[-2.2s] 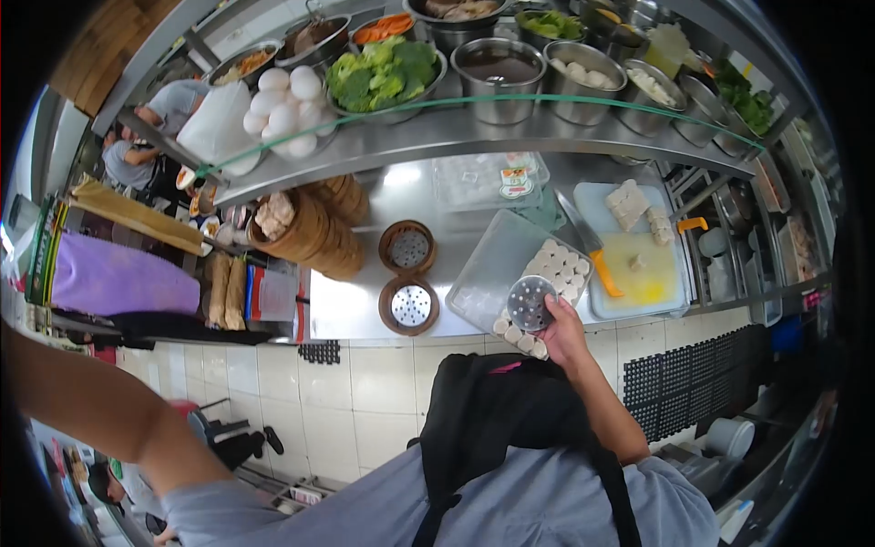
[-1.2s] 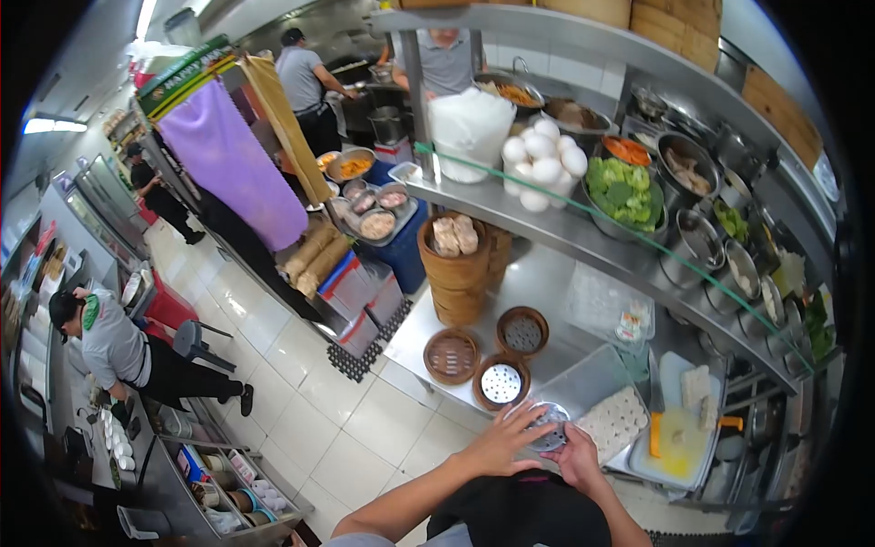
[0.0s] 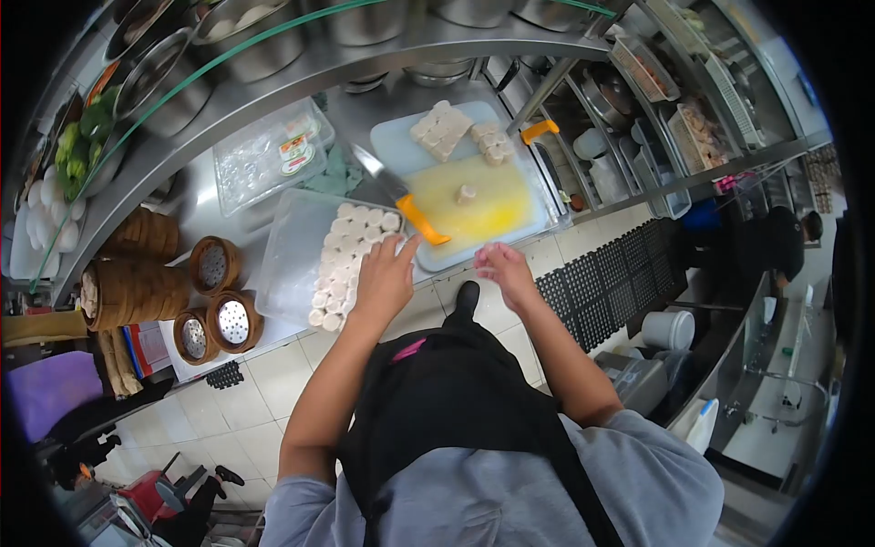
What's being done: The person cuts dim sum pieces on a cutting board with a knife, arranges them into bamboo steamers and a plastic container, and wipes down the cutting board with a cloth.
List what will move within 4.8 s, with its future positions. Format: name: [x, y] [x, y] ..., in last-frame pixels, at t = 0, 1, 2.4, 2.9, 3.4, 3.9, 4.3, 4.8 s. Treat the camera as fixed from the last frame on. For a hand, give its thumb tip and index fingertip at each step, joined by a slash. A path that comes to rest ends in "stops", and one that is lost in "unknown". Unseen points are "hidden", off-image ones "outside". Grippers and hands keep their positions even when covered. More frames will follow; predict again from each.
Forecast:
knife with orange-yellow handle: [403, 201] [461, 208] [539, 191] [544, 182] [523, 176] [510, 174] [546, 178] [552, 165]
small cluster of dim sum: [492, 142] [509, 156] [496, 200] [496, 201] [499, 196] [490, 196] stops
left hand: [406, 265]/[413, 244] [458, 163]/[445, 170] [552, 148]/[551, 181] [558, 128]/[561, 165] [539, 135]/[540, 167] [520, 110]/[523, 148] [564, 131]/[558, 163] [567, 114]/[569, 149]
right hand: [487, 245]/[479, 255] [520, 175]/[520, 149] [509, 221]/[501, 185] [510, 221]/[503, 191] [508, 218]/[503, 187] [499, 216]/[493, 185] stops

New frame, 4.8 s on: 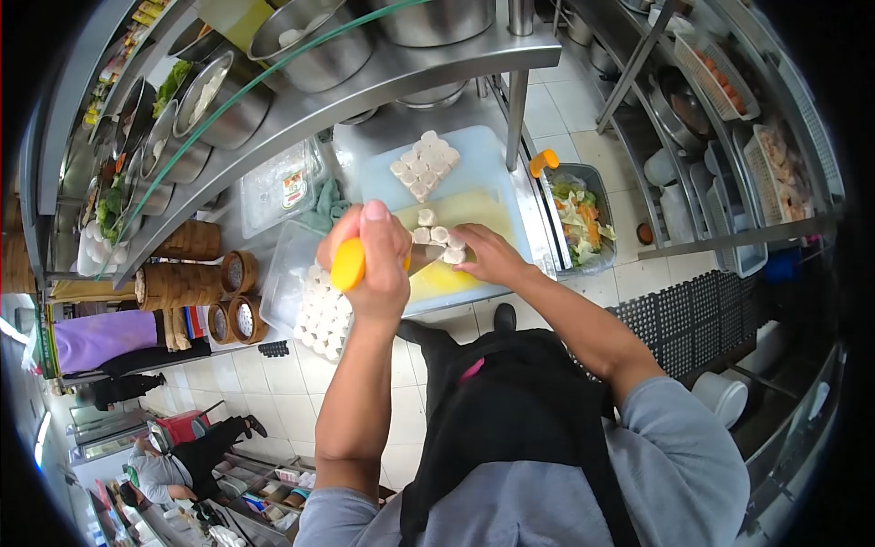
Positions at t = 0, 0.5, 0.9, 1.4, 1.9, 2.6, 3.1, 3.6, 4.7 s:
knife with orange-yellow handle: [402, 258] [413, 247] [337, 253] [351, 251] [345, 256] [333, 254] [335, 252] [327, 252] [334, 265]
small cluster of dim sum: [448, 246] [457, 241] [454, 228] hidden hidden hidden hidden [453, 228] hidden
left hand: [367, 209]/[379, 254] [396, 198]/[406, 240] [283, 210]/[306, 248] [308, 221]/[326, 255] [306, 234]/[322, 269] [300, 225]/[310, 258] [292, 220]/[306, 256] [290, 213]/[306, 249] [291, 243]/[304, 276]
right hand: [457, 267]/[453, 230] [463, 262]/[460, 226] [464, 262]/[455, 220] [430, 250]/[417, 227] [429, 251]/[422, 232] [421, 258]/[415, 237] [424, 255]/[413, 232] [493, 213]/[494, 193] [423, 253]/[418, 232]

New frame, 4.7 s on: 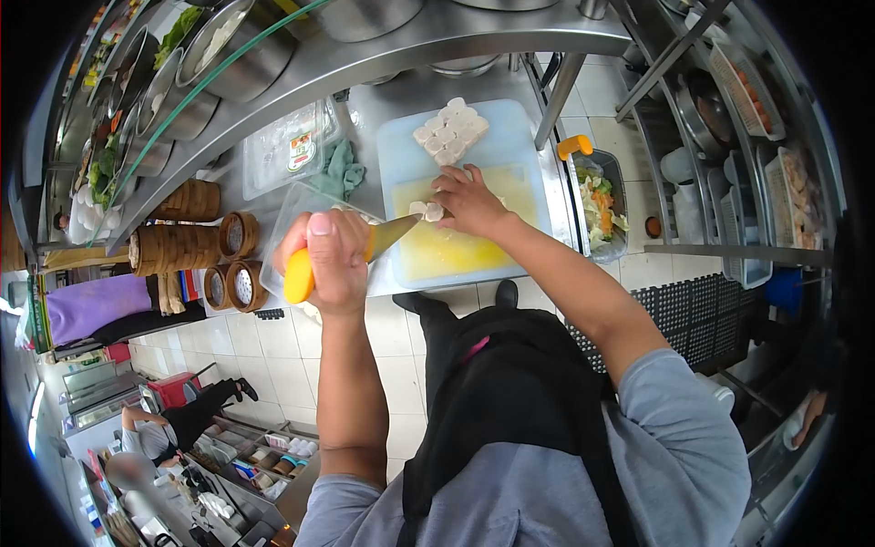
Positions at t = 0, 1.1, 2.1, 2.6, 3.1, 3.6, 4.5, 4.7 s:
knife with orange-yellow handle: [366, 243] [337, 191] [377, 255] [387, 273] [398, 275] [388, 273] [369, 255] [398, 249]
small cluster of dim sum: hidden hidden [460, 231] [450, 229] [448, 232] [441, 233] [458, 211] [458, 214]
left hand: [316, 216]/[328, 253] [339, 166]/[345, 169] [304, 237]/[320, 265] [329, 246]/[343, 279] [351, 245]/[362, 278] [335, 233]/[346, 274] [317, 240]/[330, 273] [355, 226]/[359, 265]
right hand: [442, 226]/[439, 204] [450, 210]/[426, 187] [469, 248]/[467, 222] [457, 246]/[458, 223] [456, 249]/[454, 224] [446, 250]/[445, 226] [469, 226]/[464, 200] [467, 230]/[466, 205]

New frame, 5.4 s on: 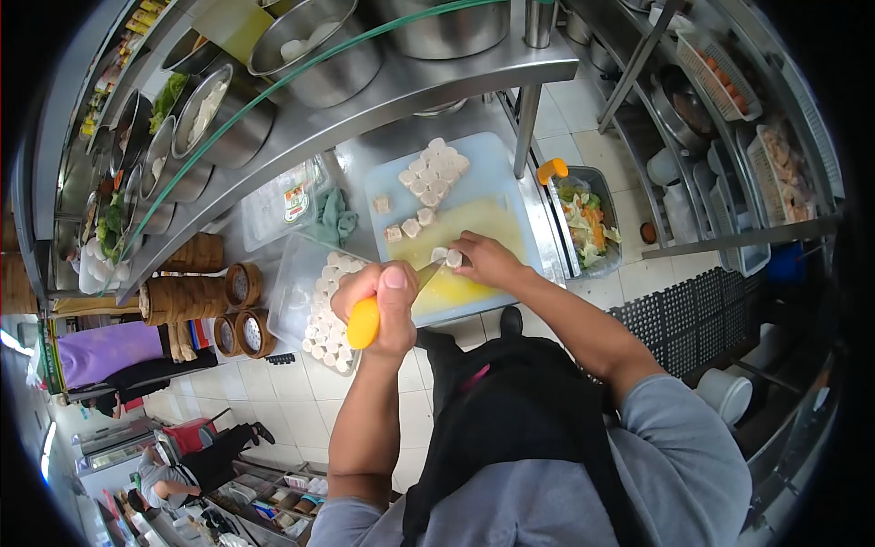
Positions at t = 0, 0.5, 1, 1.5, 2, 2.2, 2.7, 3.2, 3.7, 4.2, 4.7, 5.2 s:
knife with orange-yellow handle: [402, 291] [363, 292] [353, 314] [331, 334] [335, 307] [348, 313] [345, 271] [414, 296] [433, 268] [438, 276] [437, 303] [435, 309]
large cluster of dim sum: [433, 172] [433, 172] [429, 173] [416, 184] [419, 186] [426, 172] [470, 246] [478, 249] [477, 264] stops
left hand: [390, 271]/[385, 306] [358, 268]/[366, 300] [341, 308]/[355, 330] [311, 336]/[327, 356] [335, 285]/[348, 305] [349, 295]/[357, 317] [299, 262]/[319, 288] [382, 262]/[386, 301] [398, 231]/[403, 269] [399, 238]/[404, 278] [403, 266]/[405, 305] [396, 280]/[402, 318]
right hand: [456, 272]/[452, 247] [457, 271]/[452, 240] [435, 156]/[465, 152] [414, 172]/[438, 140] [453, 201]/[416, 159] [453, 193]/[441, 150] [489, 273]/[491, 219] [492, 278]/[494, 224] [494, 286]/[490, 237] stops

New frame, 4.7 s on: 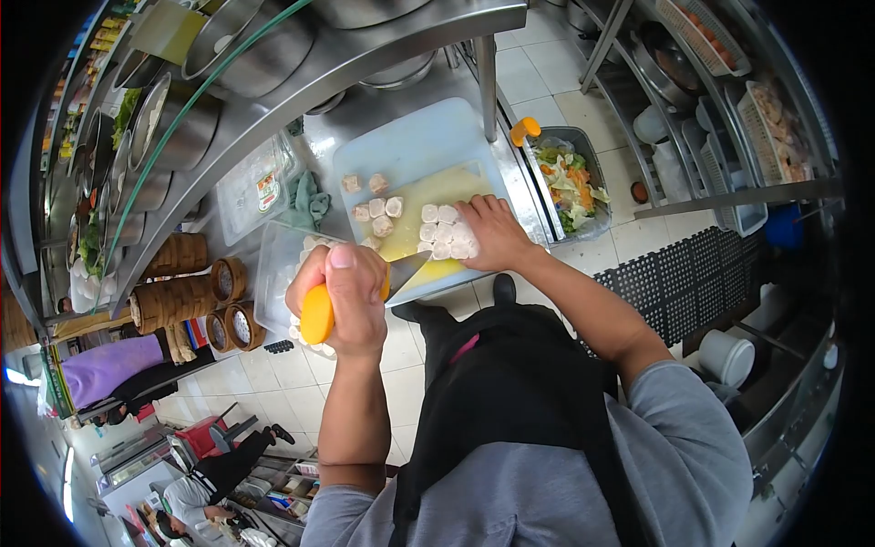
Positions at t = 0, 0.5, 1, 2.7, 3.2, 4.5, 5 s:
knife with orange-yellow handle: [380, 283] [379, 290] [378, 289] [376, 278] [386, 275] [386, 265] [356, 268]
left hand: [337, 248]/[349, 288] [331, 264]/[347, 302] [334, 265]/[347, 306] [327, 247]/[346, 288] [362, 231]/[371, 271] [384, 224]/[384, 259] [292, 232]/[309, 269]

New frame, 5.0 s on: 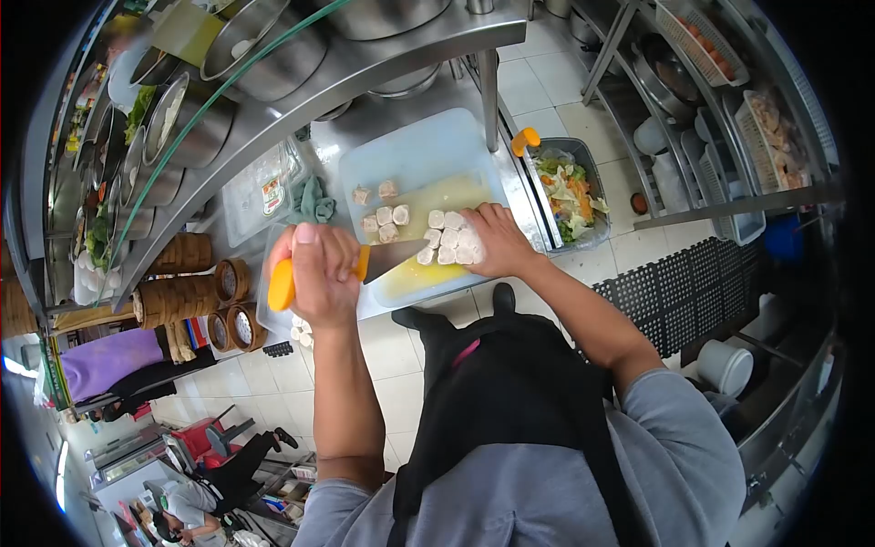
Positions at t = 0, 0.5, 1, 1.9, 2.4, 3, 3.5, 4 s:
knife with orange-yellow handle: [361, 264] [392, 237] [401, 238] [354, 283] [324, 298] [337, 287] [349, 279] [366, 260]
large cluster of dim sum: [453, 238] [454, 239] [456, 238] [442, 171] [439, 159] stops
short row of dim sum pieces: [428, 249] [428, 249] [428, 249] [428, 249] [384, 235] [394, 244] [398, 245] [429, 241]
left hand: [303, 228]/[317, 264] [358, 193]/[366, 235] [370, 201]/[372, 243] [300, 256]/[311, 293] [288, 296]/[302, 322] [301, 267]/[317, 302] [327, 239]/[339, 277] [333, 222]/[339, 257]
right hand: [470, 262]/[466, 211] [471, 261]/[465, 210] [471, 261]/[466, 210] [449, 194]/[456, 141] [444, 242]/[417, 219] [427, 257]/[420, 235] [429, 253]/[425, 233] [439, 251]/[435, 231]

